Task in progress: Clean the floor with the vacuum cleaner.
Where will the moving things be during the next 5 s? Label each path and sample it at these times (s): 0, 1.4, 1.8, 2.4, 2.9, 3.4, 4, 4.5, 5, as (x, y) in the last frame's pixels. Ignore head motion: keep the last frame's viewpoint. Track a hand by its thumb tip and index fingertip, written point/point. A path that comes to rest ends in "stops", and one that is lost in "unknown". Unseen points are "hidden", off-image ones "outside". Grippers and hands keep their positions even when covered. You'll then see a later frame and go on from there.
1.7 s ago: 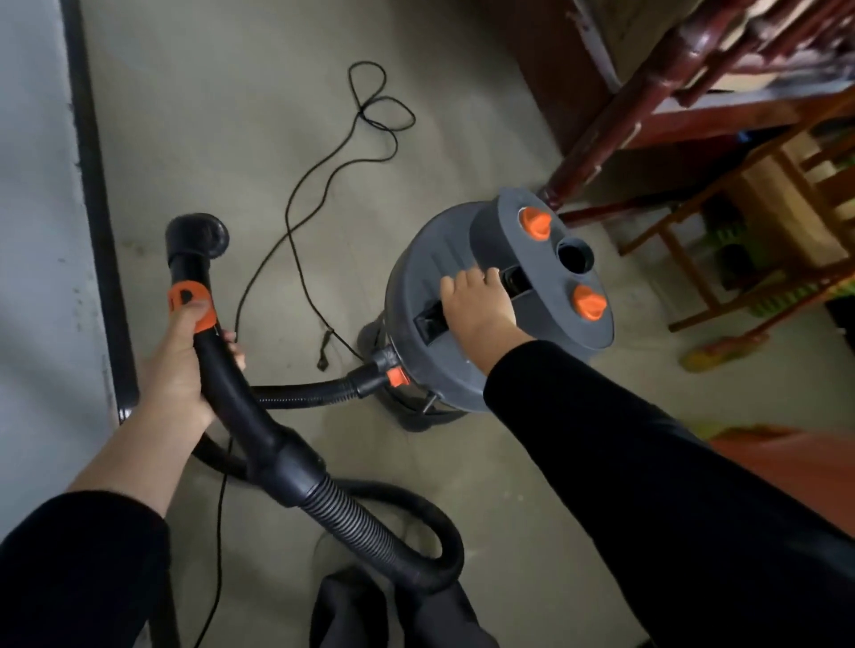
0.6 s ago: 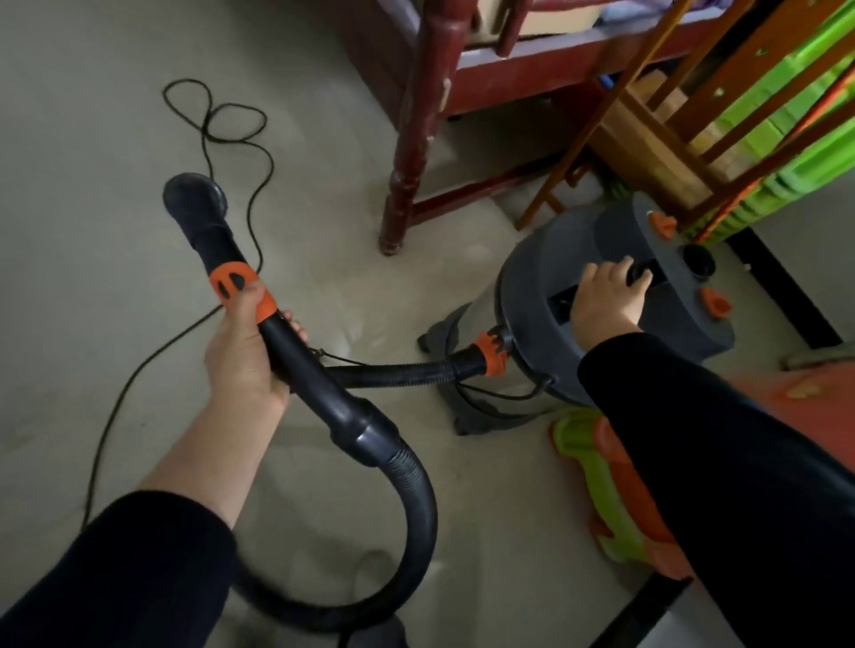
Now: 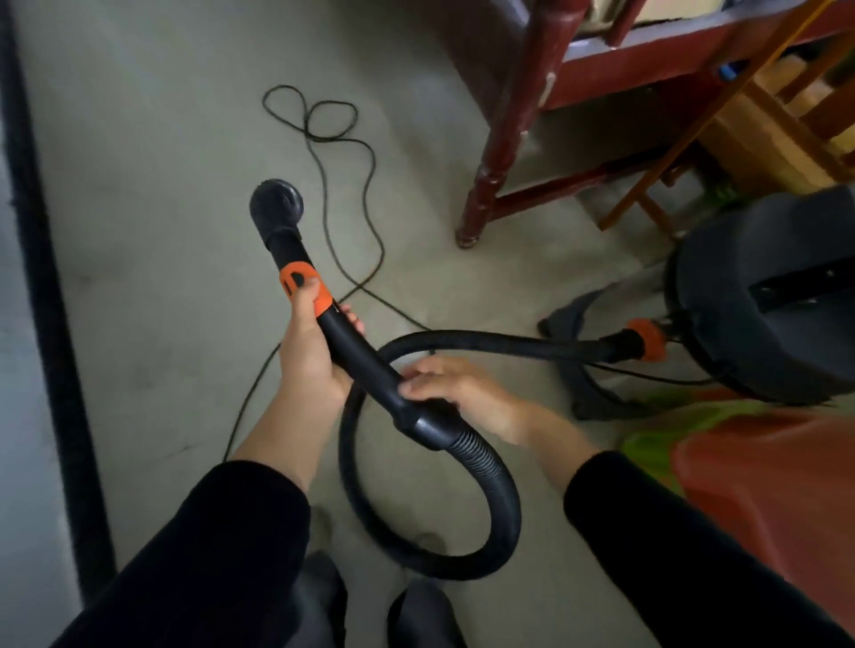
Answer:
black vacuum hose wand with orange collar and brush nozzle: (355, 353) (240, 442) (253, 431) (271, 402) (263, 389) (248, 388) (245, 413) (254, 416) (248, 446)
left hand: (326, 273)/(334, 298) (222, 436)/(237, 437) (238, 423)/(248, 425) (259, 391)/(267, 395) (252, 377)/(258, 382) (236, 378)/(244, 383) (231, 404)/(242, 411) (240, 409)/(251, 414) (235, 440)/(249, 444)
right hand: (396, 392)/(393, 387) (269, 445)/(274, 431) (281, 434)/(286, 422) (301, 407)/(303, 398) (290, 399)/(285, 384) (276, 400)/(269, 384) (272, 418)/(263, 403) (283, 418)/(272, 404) (277, 442)/(266, 431)

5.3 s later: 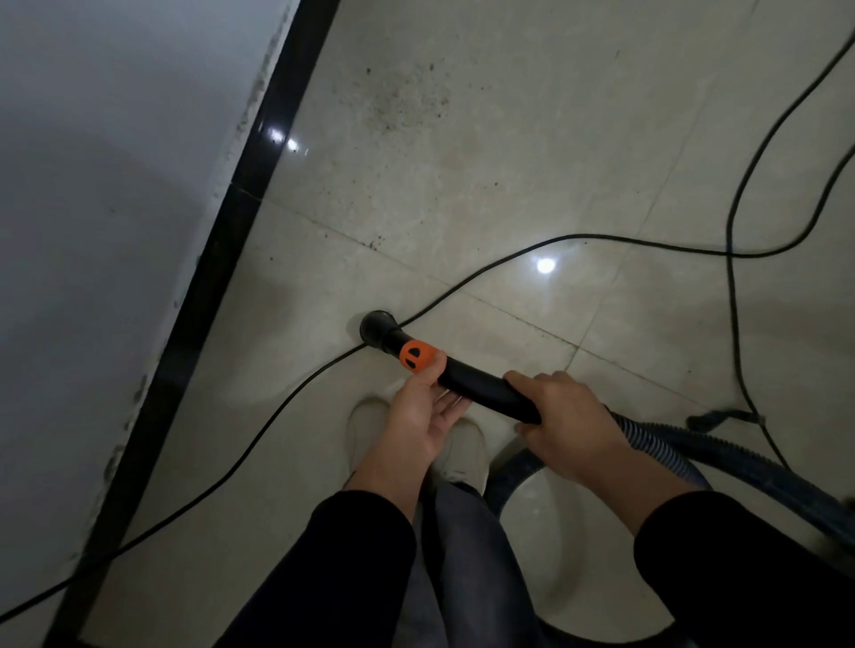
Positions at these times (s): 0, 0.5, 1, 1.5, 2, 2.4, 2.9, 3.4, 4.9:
black vacuum hose wand with orange collar and brush nozzle: (462, 378) (452, 409) (421, 382) (440, 345) (410, 325) (365, 338) (313, 344) (304, 314) (430, 305)
left hand: (448, 358)/(451, 365) (438, 389)/(446, 393) (402, 361)/(410, 364) (426, 322)/(432, 333) (394, 301)/(399, 314) (349, 318)/(359, 327) (297, 327)/(311, 332) (286, 299)/(303, 304) (419, 281)/(422, 290)
right hand: (518, 413)/(504, 383) (511, 446)/(497, 418) (470, 410)/(457, 378) (486, 384)/(479, 346) (452, 362)/(444, 326) (413, 364)/(396, 325) (365, 364)/(347, 330) (358, 332)/(337, 293) (471, 352)/(466, 310)

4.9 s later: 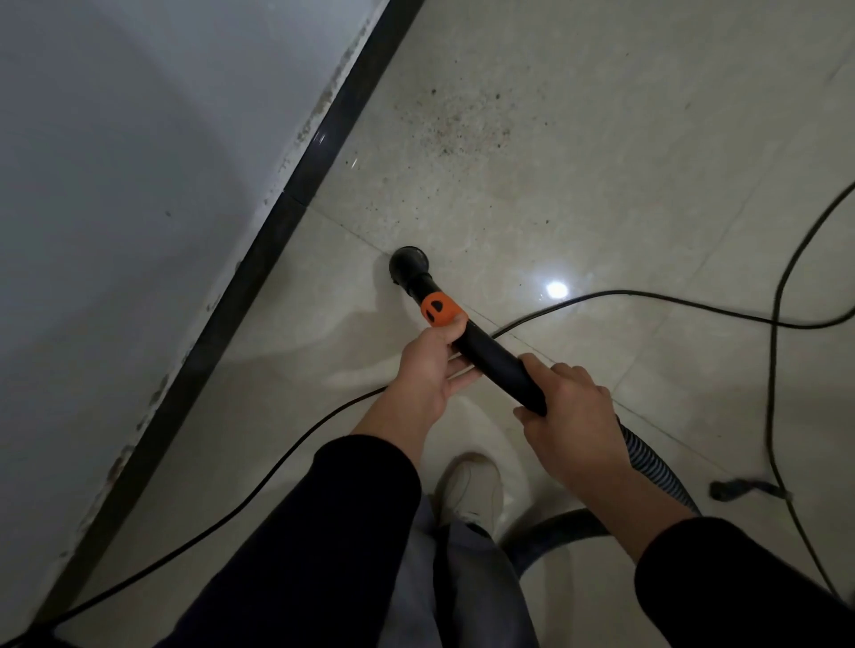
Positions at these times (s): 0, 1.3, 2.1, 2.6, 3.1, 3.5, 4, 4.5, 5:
black vacuum hose wand with orange collar and brush nozzle: (478, 347) (356, 372) (490, 342) (508, 331) (503, 282) (463, 283) (427, 281) (416, 280) (423, 264)
left hand: (471, 321)/(470, 329) (334, 351)/(348, 356) (482, 317)/(482, 327) (504, 310)/(493, 316) (501, 267)/(485, 277) (465, 268)/(449, 270) (430, 266)/(414, 265) (417, 267)/(407, 267) (420, 243)/(414, 244)
right hand: (518, 404)/(516, 358) (408, 402)/(388, 354) (537, 392)/(527, 345) (563, 378)/(551, 353) (554, 336)/(532, 298) (509, 338)/(495, 295) (470, 334)/(463, 305) (469, 325)/(458, 307) (467, 310)/(463, 293)

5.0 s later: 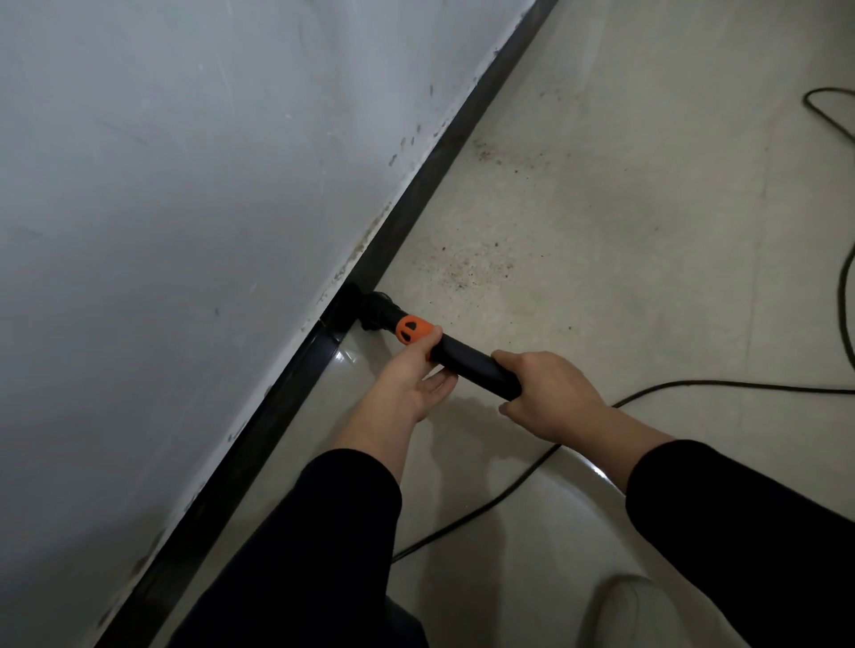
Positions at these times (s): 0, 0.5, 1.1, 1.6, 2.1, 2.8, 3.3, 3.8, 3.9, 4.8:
black vacuum hose wand with orange collar and brush nozzle: (456, 355) (495, 366) (565, 387) (631, 410) (620, 415) (610, 415) (684, 431) (734, 448) (736, 445) (683, 389)
left hand: (450, 333)/(444, 342) (487, 345)/(479, 358) (564, 367)/(547, 379) (631, 391)/(612, 405) (624, 398)/(606, 409) (615, 395)/(602, 410) (694, 412)/(676, 425) (747, 433)/(726, 442) (746, 429)/(727, 440) (680, 367)/(668, 381)
right hand: (511, 396)/(503, 378) (556, 412)/(541, 393) (655, 434)/(622, 420) (733, 459)/(698, 447) (729, 456)/(682, 439) (716, 459)/(678, 445) (789, 497)/(756, 474) (836, 522)/(818, 497) (832, 519)/(819, 497) (761, 463)/(743, 427)

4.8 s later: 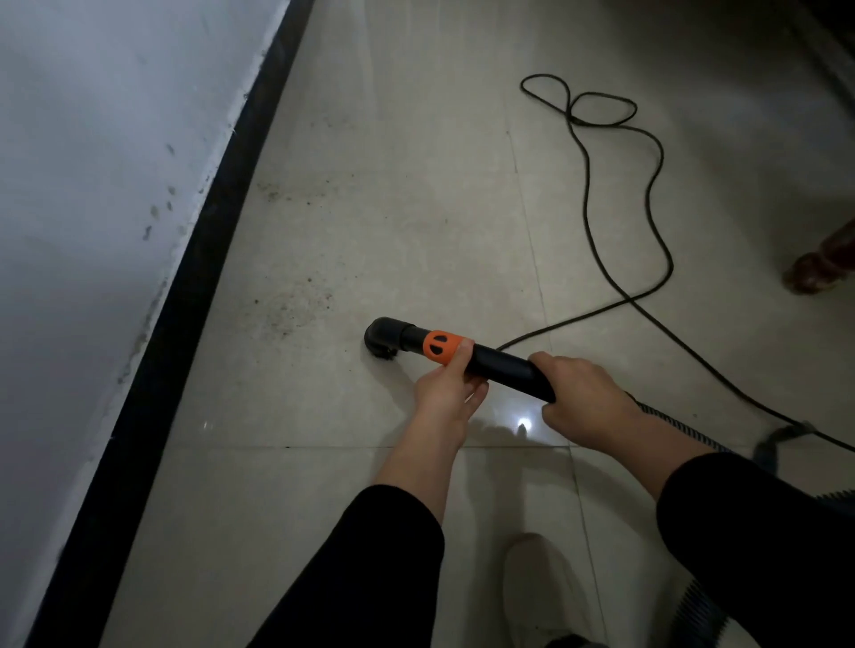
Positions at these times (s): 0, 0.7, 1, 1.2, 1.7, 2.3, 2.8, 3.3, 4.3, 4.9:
black vacuum hose wand with orange collar and brush nozzle: (482, 361) (429, 368) (401, 367) (385, 366) (341, 371) (291, 376) (278, 377) (323, 373) (400, 367) (449, 367)
left hand: (473, 344)/(473, 357) (418, 352)/(418, 363) (388, 349)/(392, 362) (369, 348)/(378, 361) (324, 354)/(335, 368) (272, 362)/(284, 370) (254, 363)/(274, 363) (303, 357)/(318, 361) (385, 350)/(394, 355) (436, 351)/(442, 357)
right hand: (551, 399)/(532, 374) (500, 396)/(479, 376) (468, 394)/(451, 374) (448, 394)/(433, 370) (403, 394)/(388, 372) (345, 401)/(330, 373) (332, 401)/(310, 365) (371, 405)/(356, 368) (444, 405)/(437, 374) (498, 418)/(487, 384)

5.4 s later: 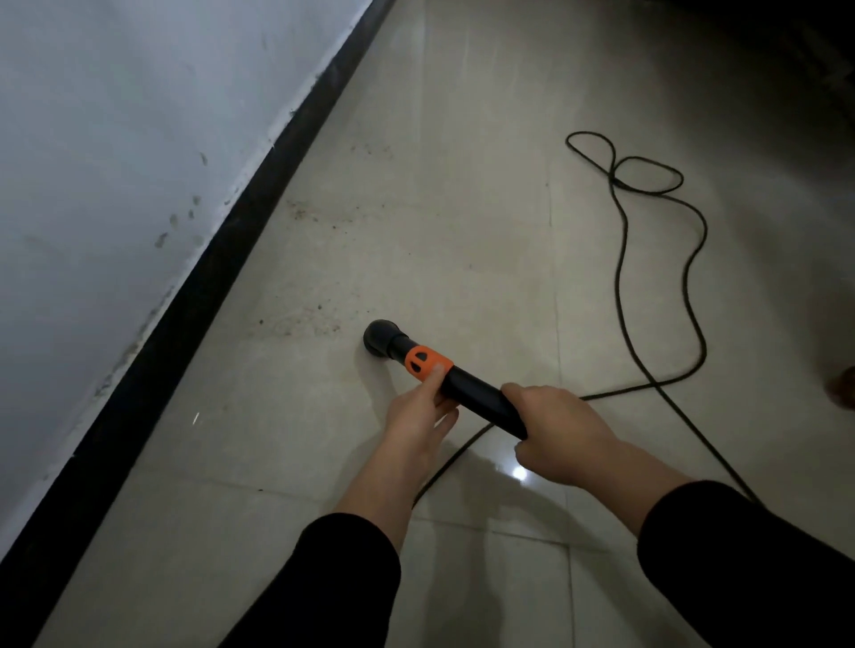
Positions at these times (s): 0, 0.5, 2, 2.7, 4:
black vacuum hose wand with orange collar and brush nozzle: (461, 386) (461, 342) (418, 325) (364, 327) (288, 335)
left hand: (448, 369)/(450, 379) (446, 327)/(446, 344) (406, 315)/(409, 325) (352, 319)/(356, 326) (281, 321)/(280, 331)
right hand: (525, 437)/(513, 413) (520, 382)/(510, 361) (485, 348)/(464, 340) (428, 350)/(408, 342) (349, 355)/(334, 343)

